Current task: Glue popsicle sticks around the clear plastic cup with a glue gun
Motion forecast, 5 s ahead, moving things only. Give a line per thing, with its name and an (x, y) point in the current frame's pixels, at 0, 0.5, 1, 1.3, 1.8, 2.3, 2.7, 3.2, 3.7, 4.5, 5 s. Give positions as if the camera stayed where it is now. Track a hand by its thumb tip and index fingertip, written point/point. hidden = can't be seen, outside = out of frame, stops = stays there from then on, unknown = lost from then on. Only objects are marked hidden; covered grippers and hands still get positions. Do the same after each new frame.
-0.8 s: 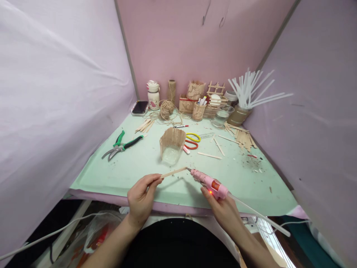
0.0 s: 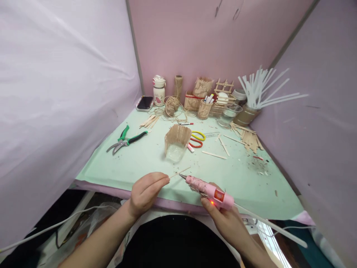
pink hot glue gun: (214, 193) (212, 194) (212, 194) (213, 193) (216, 192) (219, 188) (222, 186) (223, 186) (242, 176) (250, 178) (255, 180)
wooden popsicle stick: (178, 173) (179, 175) (179, 175) (179, 175) (180, 175) (180, 174) (180, 175) (180, 175) (173, 169) (162, 160) (158, 159)
left hand: (160, 185)/(170, 179) (161, 187)/(171, 180) (162, 187)/(172, 180) (162, 187)/(171, 180) (161, 186)/(171, 181) (160, 185)/(169, 180) (160, 186)/(169, 181) (159, 184)/(167, 180) (155, 178)/(160, 175) (153, 162)/(156, 161) (157, 158)/(158, 158)
right hand: (201, 196)/(194, 181) (200, 198)/(192, 184) (200, 197)/(191, 184) (200, 196)/(192, 181) (204, 194)/(195, 178) (208, 190)/(199, 175) (211, 188)/(202, 174) (212, 187)/(203, 175) (236, 177)/(233, 177) (219, 166)/(219, 162) (158, 161)/(160, 162)

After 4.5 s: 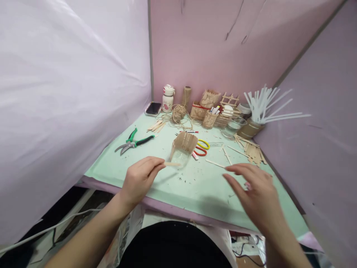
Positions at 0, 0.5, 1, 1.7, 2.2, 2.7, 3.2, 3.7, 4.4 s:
wooden popsicle stick: (171, 164) (167, 163) (178, 159) stops
left hand: (163, 165)/(165, 164) (167, 161)/(167, 161) (163, 151)/(174, 137) (176, 148)/(178, 153) (179, 150)/(182, 155) stops
right hand: (226, 175)/(225, 170) (168, 164)/(169, 165) (181, 156)/(182, 160) (184, 158)/(185, 158) (185, 158)/(186, 158) (184, 156)/(185, 157) stops

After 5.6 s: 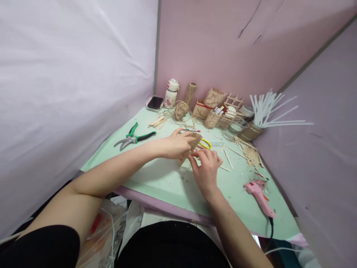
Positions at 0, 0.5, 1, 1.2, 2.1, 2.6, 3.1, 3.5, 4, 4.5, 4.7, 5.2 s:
wooden popsicle stick: (185, 159) (185, 157) (185, 158) (186, 158) (185, 157) (185, 157) (184, 158) (183, 150) (180, 160) (177, 168) stops
clear plastic cup lined with popsicle sticks: (190, 149) (190, 149) (190, 149) (190, 149) (190, 149) (190, 149) (189, 150) (188, 138) (181, 152) (178, 155) stops
left hand: (184, 155)/(183, 157) (190, 156)/(191, 156) (189, 153)/(188, 155) (188, 152)/(189, 154) (185, 153)/(184, 155) (186, 153)/(184, 156) (184, 152)/(183, 154) (181, 150)/(181, 150) (178, 162)/(174, 158) (178, 171)/(183, 167) (178, 172)/(184, 169) (180, 173)/(185, 169)
right hand: (189, 153)/(191, 156) (189, 153)/(190, 157) (190, 155)/(189, 155) (194, 156)/(192, 155) (191, 151)/(189, 153) (190, 151)/(189, 153) (203, 154)/(204, 147) (198, 164)/(204, 161) (194, 169)/(196, 163) (194, 170)/(196, 167) stops

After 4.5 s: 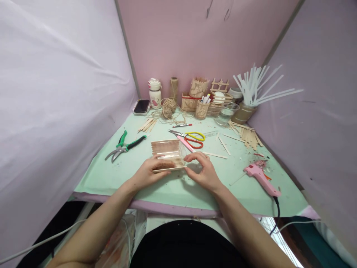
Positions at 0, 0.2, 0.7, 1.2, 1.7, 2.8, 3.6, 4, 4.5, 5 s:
wooden popsicle stick: (169, 169) (170, 170) (171, 170) (170, 164) (173, 167) (186, 174) (189, 187) (189, 187) (187, 184) (176, 171)
clear plastic cup lined with popsicle sticks: (168, 155) (168, 155) (168, 156) (170, 158) (171, 162) (177, 167) (180, 172) (180, 173) (178, 171) (176, 167)
left hand: (170, 172)/(175, 166) (170, 173)/(176, 168) (171, 173)/(177, 167) (172, 168)/(175, 160) (166, 165)/(179, 161) (173, 176)/(186, 168) (184, 204)/(193, 176) (185, 221)/(196, 180) (184, 199)/(195, 175) (162, 156)/(180, 157)
right hand: (187, 167)/(188, 163) (186, 168)/(188, 165) (187, 167)/(189, 165) (191, 162)/(191, 158) (190, 171)/(187, 166) (188, 190)/(183, 181) (204, 174)/(199, 166) (204, 179)/(199, 167) (201, 179)/(196, 168) (200, 178)/(196, 159)

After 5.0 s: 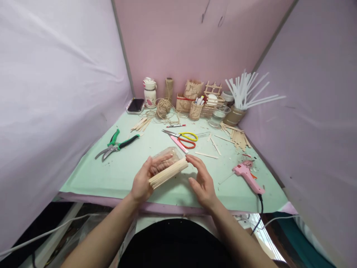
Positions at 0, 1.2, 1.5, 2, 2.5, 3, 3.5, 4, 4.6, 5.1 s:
clear plastic cup lined with popsicle sticks: (167, 166) (171, 153) (169, 150) (168, 149) (170, 149) (170, 147) stops
left hand: (153, 155)/(172, 157) (180, 149)/(175, 152) (160, 165)/(156, 128) (166, 171)/(168, 144) (164, 171)/(167, 143) (163, 166)/(166, 138) (163, 165)/(166, 135) (160, 161)/(167, 140) (150, 139)/(150, 135) (138, 132)/(140, 130)
right hand: (190, 177)/(187, 159) (185, 169)/(187, 152) (182, 163)/(178, 146) (174, 164)/(168, 154) (176, 164)/(168, 154) (172, 163)/(165, 151) (177, 157)/(178, 142) (178, 150)/(180, 137) (192, 141)/(190, 144) (194, 140)/(190, 142)

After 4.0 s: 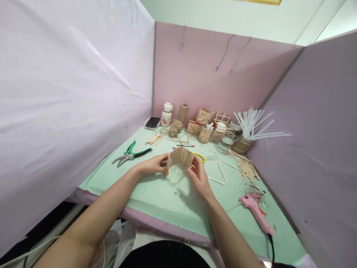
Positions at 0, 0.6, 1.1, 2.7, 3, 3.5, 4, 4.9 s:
small bunch of popsicle sticks: hidden hidden hidden hidden (240, 167) hidden hidden (203, 187)
left hand: (170, 175)/(178, 157) (165, 153)/(164, 149) (156, 145)/(157, 144) (149, 145)/(147, 147) (151, 145)/(150, 148) (155, 146)/(153, 149) (157, 148)/(155, 150) (184, 180)/(186, 171)
right hand: (188, 168)/(191, 156) (202, 161)/(199, 164) (204, 160)/(200, 162) (233, 153)/(235, 152) (231, 151)/(233, 151) unknown

